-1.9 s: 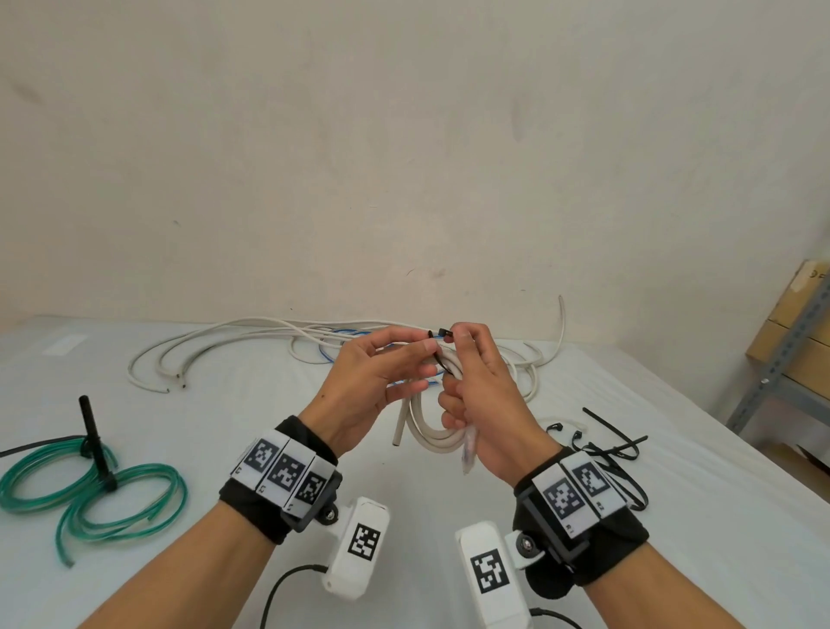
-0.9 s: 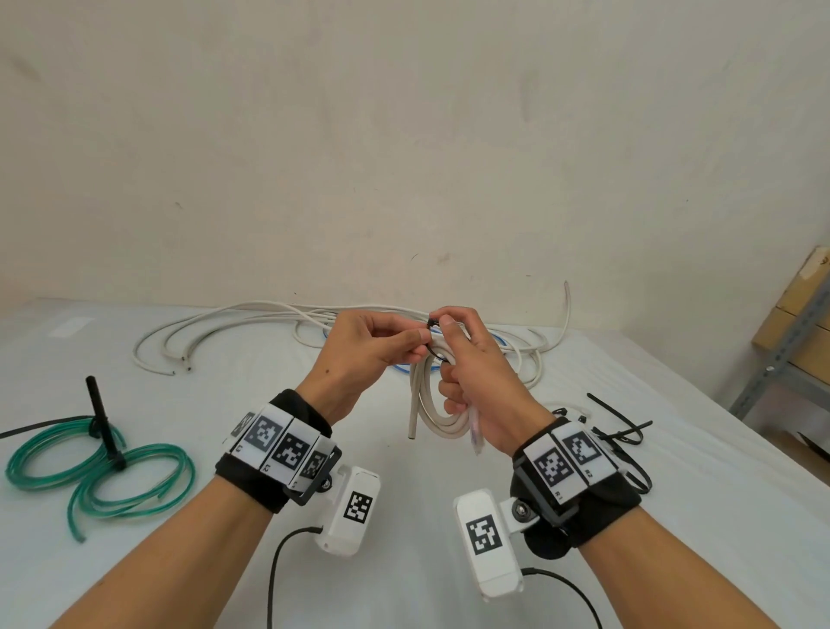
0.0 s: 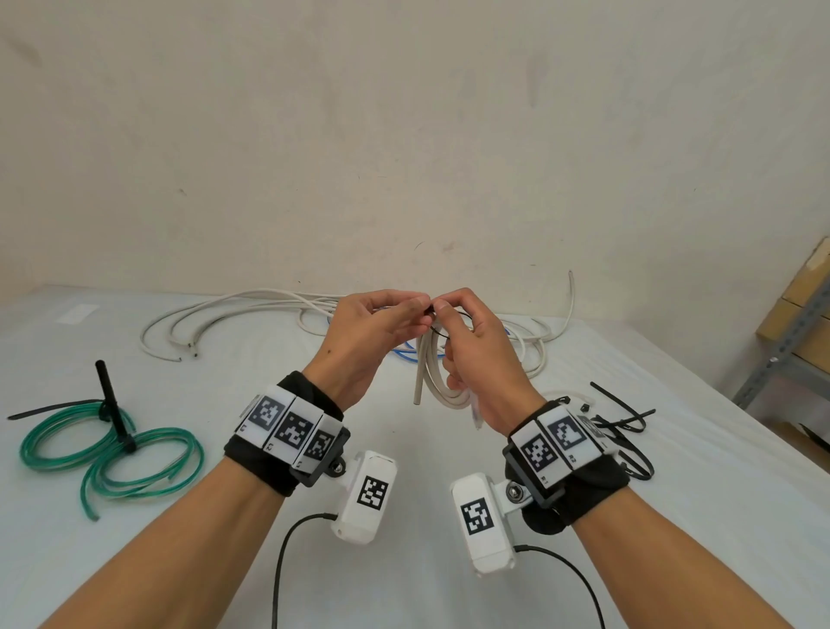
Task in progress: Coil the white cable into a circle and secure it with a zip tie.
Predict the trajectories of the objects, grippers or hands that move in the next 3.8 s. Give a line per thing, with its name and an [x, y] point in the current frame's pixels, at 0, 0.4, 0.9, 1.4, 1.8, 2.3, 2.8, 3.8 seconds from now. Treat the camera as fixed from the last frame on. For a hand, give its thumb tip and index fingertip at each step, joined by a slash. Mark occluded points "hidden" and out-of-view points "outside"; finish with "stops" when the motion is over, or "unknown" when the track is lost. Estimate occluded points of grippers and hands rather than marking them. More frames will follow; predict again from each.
coiled white cable: [444, 368] [441, 362] [435, 358] [429, 353] [419, 359] [420, 363] [397, 349] [403, 347]
black zip tie: [437, 316] [437, 313] [437, 305] [441, 307] [426, 314] [417, 301] [411, 271] [420, 277]
left hand: [421, 304]/[424, 305] [420, 314]/[422, 310] [427, 321]/[415, 305] [423, 302]/[422, 295] [414, 301]/[412, 306] [408, 288]/[399, 279] [402, 284]/[409, 289] [399, 280]/[405, 286]
right hand: [444, 300]/[433, 316] [440, 297]/[433, 313] [441, 293]/[434, 306] [437, 293]/[433, 300] [421, 300]/[412, 305] [423, 310]/[407, 316] [414, 265]/[412, 294] [429, 257]/[428, 278]

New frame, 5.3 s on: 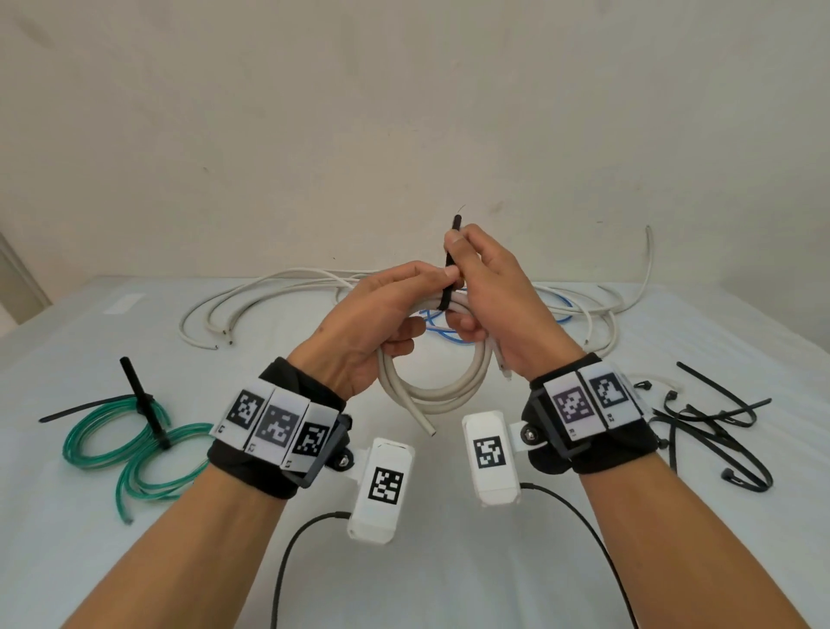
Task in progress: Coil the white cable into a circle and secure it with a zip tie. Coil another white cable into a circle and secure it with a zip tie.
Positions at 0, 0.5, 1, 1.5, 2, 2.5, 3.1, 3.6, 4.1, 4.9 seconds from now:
coiled white cable: [433, 359] [438, 355] [399, 349] [277, 432] [202, 427] hidden hidden [175, 403] stops
black zip tie: [450, 268] [446, 255] [416, 258] [312, 340] [216, 366] [194, 372] stops
white cable: hidden hidden hidden hidden hidden hidden [486, 327] [458, 321] [479, 209] [440, 237]
left hand: [452, 270]/[453, 283] [447, 272]/[441, 286] [421, 269]/[428, 268] [273, 360]/[292, 366] [192, 372]/[185, 383] [305, 426]/[289, 426] [389, 345]/[394, 328] [424, 313]/[433, 321] [393, 278]/[386, 281] [374, 233]/[389, 209]
right hand: [450, 234]/[454, 262] [448, 225]/[451, 257] [429, 237]/[408, 280] [350, 357]/[336, 375] [346, 411]/[349, 421] [452, 356]/[457, 365] [491, 339]/[490, 344] [488, 348]/[487, 356] [546, 258]/[532, 301] [462, 224]/[463, 256]

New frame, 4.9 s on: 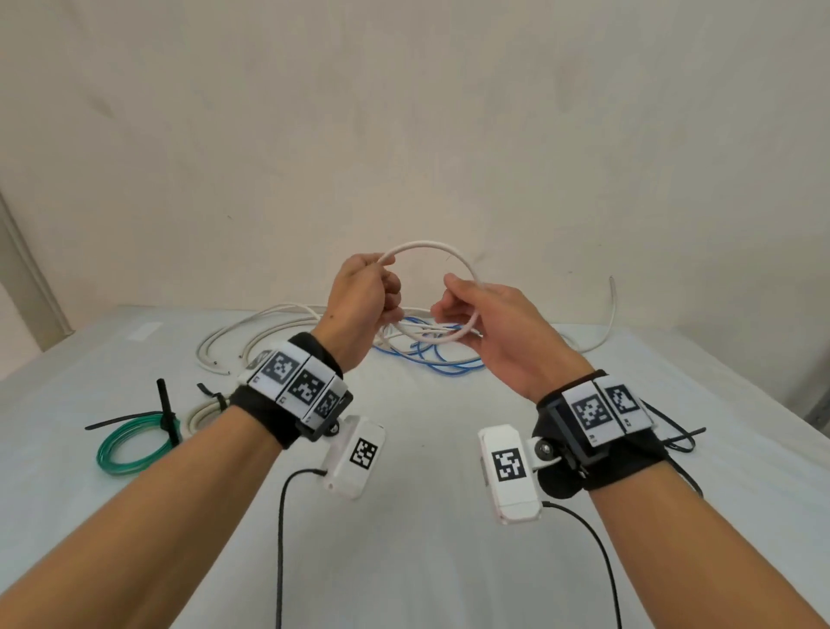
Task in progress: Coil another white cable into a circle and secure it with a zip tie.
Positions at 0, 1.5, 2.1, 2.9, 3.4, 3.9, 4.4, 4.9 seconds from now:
white cable: [429, 288] [433, 333] [415, 303] [414, 301] [405, 309] [406, 305] [430, 310] [437, 273]
left hand: [376, 282]/[390, 264] [432, 283]/[435, 254] [391, 266]/[412, 280] [393, 270]/[419, 278] [388, 273]/[413, 269] [387, 272]/[412, 268] [409, 290]/[428, 282] [419, 281]/[438, 299]
right hand: [446, 279]/[447, 304] [446, 269]/[449, 291] [459, 264]/[453, 279] [456, 261]/[443, 268] [442, 300]/[422, 304] [428, 295]/[424, 312] [435, 274]/[429, 298] [465, 253]/[461, 276]

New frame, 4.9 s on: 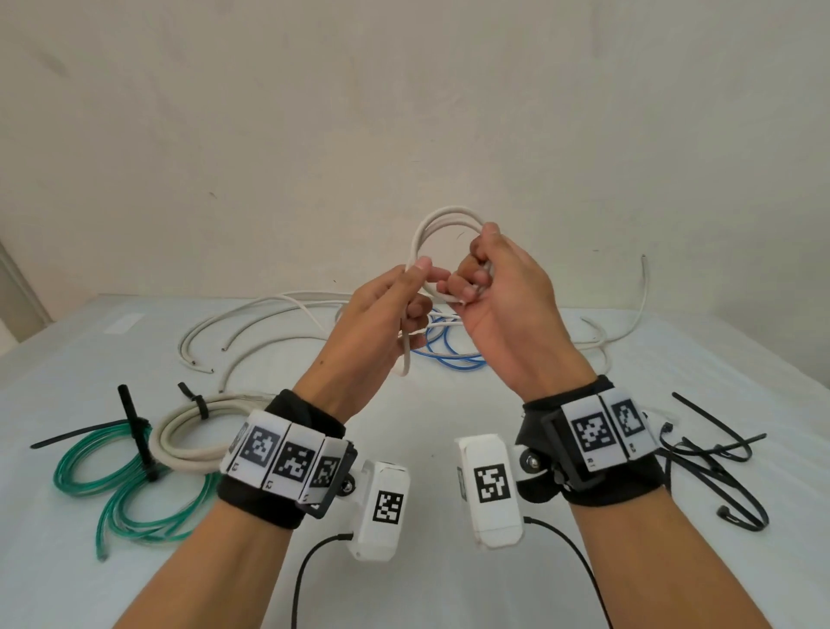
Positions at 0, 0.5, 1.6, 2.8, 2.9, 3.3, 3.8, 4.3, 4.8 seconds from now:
white cable: [447, 254] [407, 293] [399, 287] [384, 278] [379, 272] [387, 309] [407, 343] [396, 345] [400, 353]
left hand: [425, 264]/[449, 285] [389, 251]/[379, 282] [350, 214]/[381, 239] [340, 214]/[354, 240] [330, 211]/[346, 231] [345, 260]/[353, 276] [407, 290]/[414, 320] [399, 289]/[391, 321] [420, 289]/[408, 330]
right hand: [482, 229]/[478, 257] [442, 269]/[418, 282] [419, 303]/[410, 299] [420, 247]/[389, 326] [420, 247]/[371, 348] [432, 289]/[433, 296] [445, 299]/[424, 300] [446, 286]/[420, 296] [428, 303]/[403, 324]

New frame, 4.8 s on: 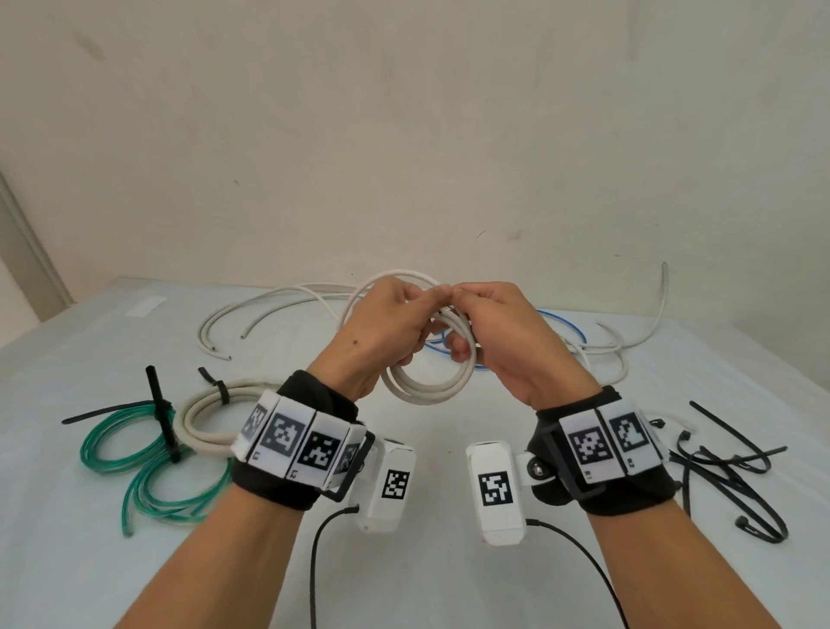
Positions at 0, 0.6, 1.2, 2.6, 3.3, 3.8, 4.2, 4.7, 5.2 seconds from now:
white cable: [425, 348] [437, 343] [445, 333] [438, 316] [431, 318] [436, 316] [464, 294] [442, 295] [377, 294]
left hand: [448, 285]/[434, 326] [435, 283]/[438, 297] [430, 287]/[443, 286] [420, 273]/[415, 285] [430, 266]/[430, 285] [394, 224]/[429, 248] [450, 257]/[451, 301] [415, 235]/[421, 273] [337, 252]/[347, 281]
right hand: [454, 300]/[429, 319] [440, 283]/[426, 311] [441, 276]/[443, 278] [455, 264]/[450, 266] [453, 257]/[447, 263] [458, 253]/[456, 263] [504, 236]/[500, 238] [482, 245]/[478, 245] [436, 278]/[442, 320]

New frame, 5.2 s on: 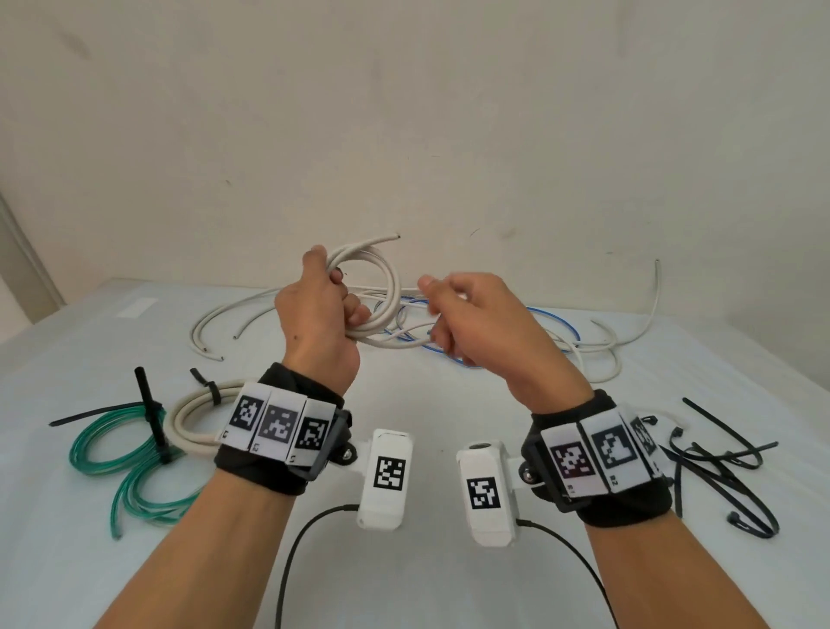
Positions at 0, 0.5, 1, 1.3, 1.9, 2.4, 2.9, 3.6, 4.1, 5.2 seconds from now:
white cable: [367, 293] [410, 296] [397, 304] [402, 307] [404, 296] [407, 298] [414, 303] [416, 318] [421, 333] [480, 373]
left hand: [326, 251]/[336, 280] [360, 258]/[384, 288] [366, 247]/[372, 283] [378, 254]/[379, 289] [363, 243]/[377, 280] [366, 247]/[380, 283] [376, 252]/[388, 288] [396, 261]/[399, 287] [404, 285]/[402, 299] [465, 317]/[455, 334]
right hand: [426, 276]/[432, 319] [447, 288]/[409, 309] [419, 288]/[390, 341] [409, 325]/[399, 340] [421, 306]/[416, 320] [423, 298]/[424, 284] [414, 289]/[430, 287] [435, 285]/[431, 299] [425, 281]/[423, 317] [601, 413]/[582, 410]

